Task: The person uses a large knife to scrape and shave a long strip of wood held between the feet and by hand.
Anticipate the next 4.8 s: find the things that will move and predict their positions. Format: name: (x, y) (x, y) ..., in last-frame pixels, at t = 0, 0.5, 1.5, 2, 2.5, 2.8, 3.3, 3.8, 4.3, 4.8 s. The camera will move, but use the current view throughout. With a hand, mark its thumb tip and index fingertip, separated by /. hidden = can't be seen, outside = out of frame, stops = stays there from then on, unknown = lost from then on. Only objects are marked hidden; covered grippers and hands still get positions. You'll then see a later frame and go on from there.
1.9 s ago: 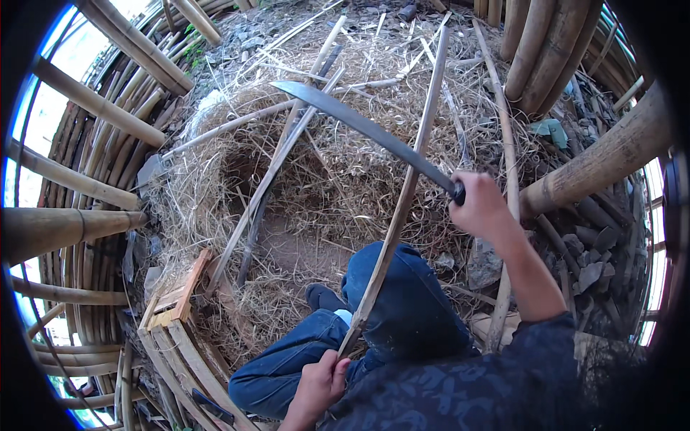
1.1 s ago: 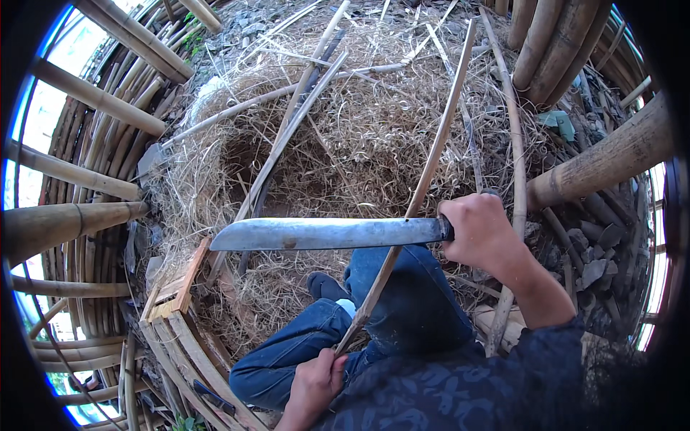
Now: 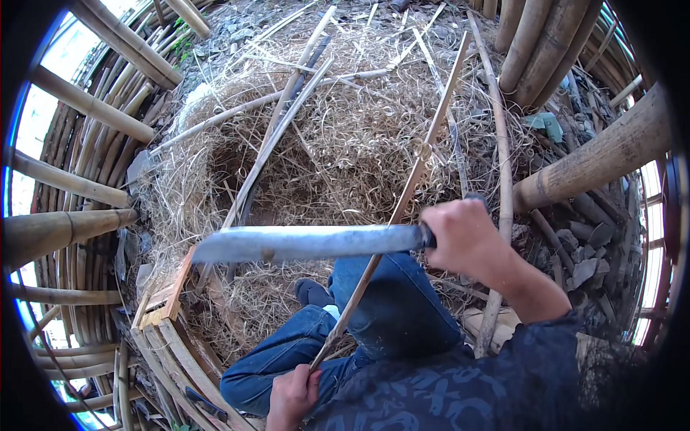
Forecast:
large knife with black handle: (329, 241) (365, 154) (393, 100) (427, 79) (423, 66) (496, 85) (495, 108) (495, 129) (343, 135) (332, 257)
long bamboo strip: (404, 203) (400, 218) (394, 225) (390, 232) (386, 238) (412, 251) (434, 230) (405, 232) (388, 216) (389, 225)
left hand: (319, 372)/(310, 377) (310, 380)/(305, 377) (303, 398)/(298, 394) (299, 402)/(295, 399) (303, 405)/(298, 402) (309, 410)/(305, 405) (314, 404)/(315, 399) (321, 404)/(321, 401) (327, 395)/(328, 388) (325, 395)/(324, 390)
right hand: (433, 235)/(435, 226) (464, 185)/(464, 180) (471, 167)/(471, 160) (493, 138)/(494, 135) (485, 122)/(487, 119) (499, 122)/(500, 125) (477, 177)/(480, 178) (466, 172)/(467, 182) (443, 214)/(451, 214) (419, 244)/(430, 232)

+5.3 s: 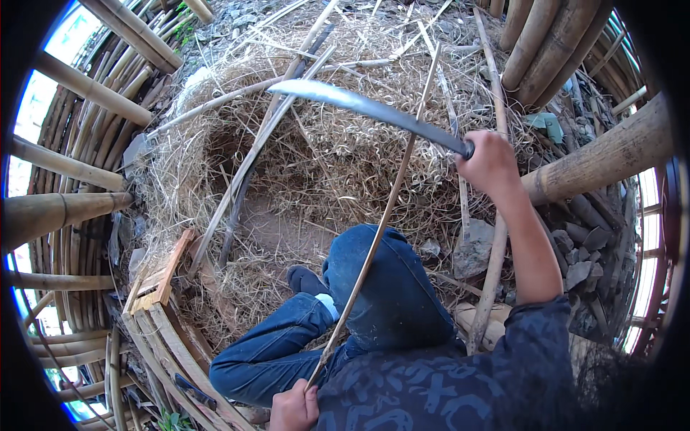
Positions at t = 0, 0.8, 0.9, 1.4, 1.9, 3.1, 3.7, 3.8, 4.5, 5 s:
large knife with black handle: (383, 112) (406, 45) (403, 44) (461, 81) (339, 155) (358, 132) (373, 139) (410, 89) (377, 142) (401, 97)
long bamboo strip: (386, 215) (382, 225) (383, 226) (346, 227) (343, 211) (385, 224) (399, 237) (399, 239) (402, 236) (409, 237)
left hand: (314, 391)/(306, 381) (322, 393)/(319, 386) (323, 393)/(321, 387) (301, 385)/(302, 385) (296, 379)/(294, 400) (312, 394)/(309, 405) (318, 406)/(319, 404) stops
right hand: (458, 158)/(465, 153) (464, 86)/(472, 83) (463, 81)/(471, 76) (462, 128)/(467, 137) (433, 200)/(441, 199) (441, 181)/(452, 175) (460, 166)/(467, 160) (477, 141)/(483, 137) (461, 176)/(468, 172) (472, 159)/(478, 153)

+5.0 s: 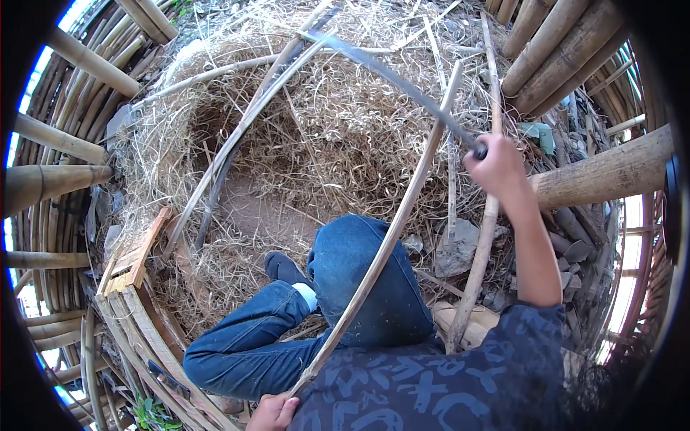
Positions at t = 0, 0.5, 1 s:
large knife with black handle: (404, 86) (438, 67) (314, 254)
right hand: (471, 158)/(476, 153) (483, 130)/(489, 127) (415, 255)/(425, 244)

